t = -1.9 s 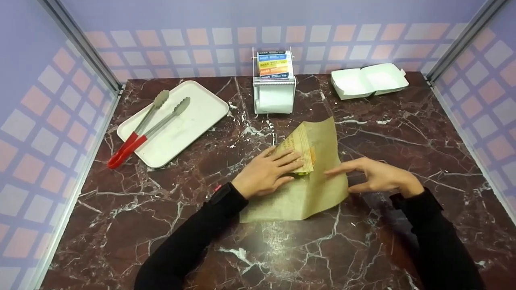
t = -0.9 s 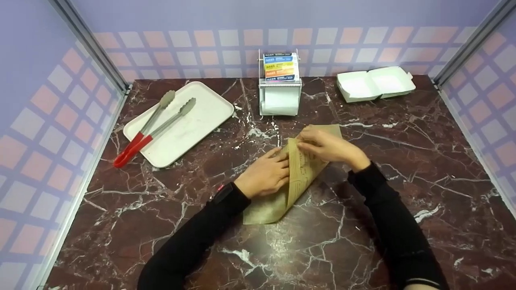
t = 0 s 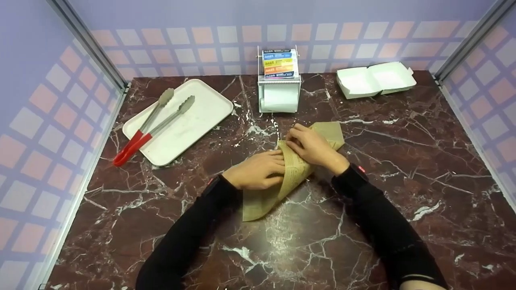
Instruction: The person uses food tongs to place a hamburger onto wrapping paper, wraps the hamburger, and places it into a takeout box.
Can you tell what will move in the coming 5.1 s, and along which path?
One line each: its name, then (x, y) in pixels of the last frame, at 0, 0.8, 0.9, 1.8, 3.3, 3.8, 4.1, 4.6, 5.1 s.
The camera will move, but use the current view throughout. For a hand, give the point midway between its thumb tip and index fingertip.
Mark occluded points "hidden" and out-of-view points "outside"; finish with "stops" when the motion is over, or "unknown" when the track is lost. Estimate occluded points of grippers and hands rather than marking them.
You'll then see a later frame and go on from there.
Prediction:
left hand: (282, 171) (289, 159) (289, 159) (293, 159) (300, 163) stops
right hand: (284, 139) (282, 134) (282, 134) (282, 132) (347, 113) (335, 125) (336, 125) (335, 119) (334, 128)

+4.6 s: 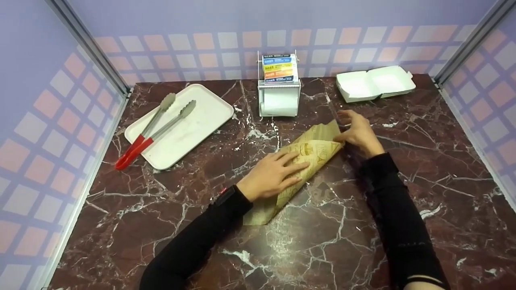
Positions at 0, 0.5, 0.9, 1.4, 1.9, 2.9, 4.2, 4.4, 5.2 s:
right hand: (335, 123) (334, 131) (331, 134) (329, 138) (325, 124) (321, 138) (299, 141) (317, 131) (330, 137)

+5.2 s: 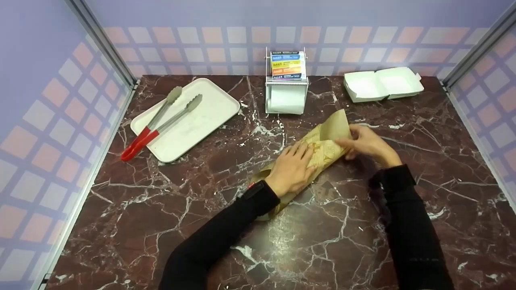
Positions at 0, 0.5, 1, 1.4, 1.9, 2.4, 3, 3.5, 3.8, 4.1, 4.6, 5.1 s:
hamburger in brown printed wrapping paper: (310, 164) (309, 165) (309, 164) (309, 165) (310, 163) (310, 165) (302, 172) (298, 174) (294, 175) (291, 174) stops
left hand: (311, 153) (311, 154) (311, 154) (311, 154) (310, 153) (312, 154) (309, 154) (302, 146) (310, 151) (302, 133) (291, 131) (287, 131)
right hand: (335, 137) (334, 141) (331, 146) (329, 127) (328, 132) (335, 125) (303, 148) (301, 154) (299, 157) (293, 163) stops

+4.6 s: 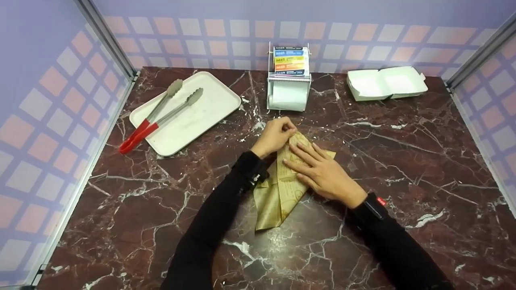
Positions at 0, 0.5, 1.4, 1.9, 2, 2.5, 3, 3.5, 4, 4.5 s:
left hand: (293, 128) (289, 128) (303, 147) (307, 155) (307, 155) (308, 155) (308, 152) (300, 153) (276, 161) (273, 168)
right hand: (289, 165) (290, 162) (305, 154) (321, 154) (323, 155) (325, 155) (311, 143) (301, 146) (296, 151) (297, 163)

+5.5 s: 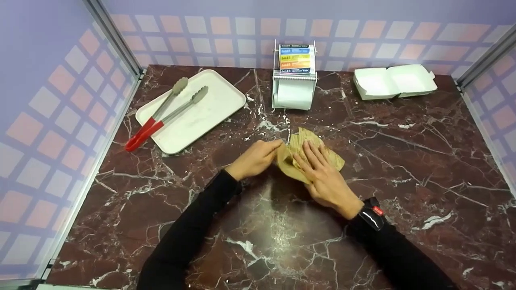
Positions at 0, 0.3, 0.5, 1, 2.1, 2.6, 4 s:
left hand: (280, 148) (290, 142) (297, 136) (294, 132) (296, 144) (298, 139) (295, 145)
right hand: (296, 162) (297, 160) (302, 156) (310, 149) (312, 150) (314, 145) (296, 159)

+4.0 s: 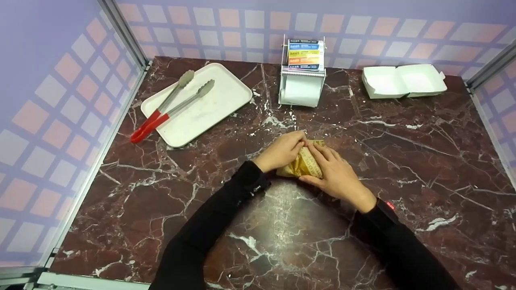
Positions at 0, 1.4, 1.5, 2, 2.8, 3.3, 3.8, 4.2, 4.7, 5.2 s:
left hand: (302, 142) (302, 152) (303, 158) (300, 163) (301, 165) (302, 163) (309, 164) (305, 162) (303, 161) (300, 153)
right hand: (302, 156) (300, 161) (300, 161) (307, 159) (307, 158) (306, 161) (303, 160) (307, 147) (313, 100) (311, 95)

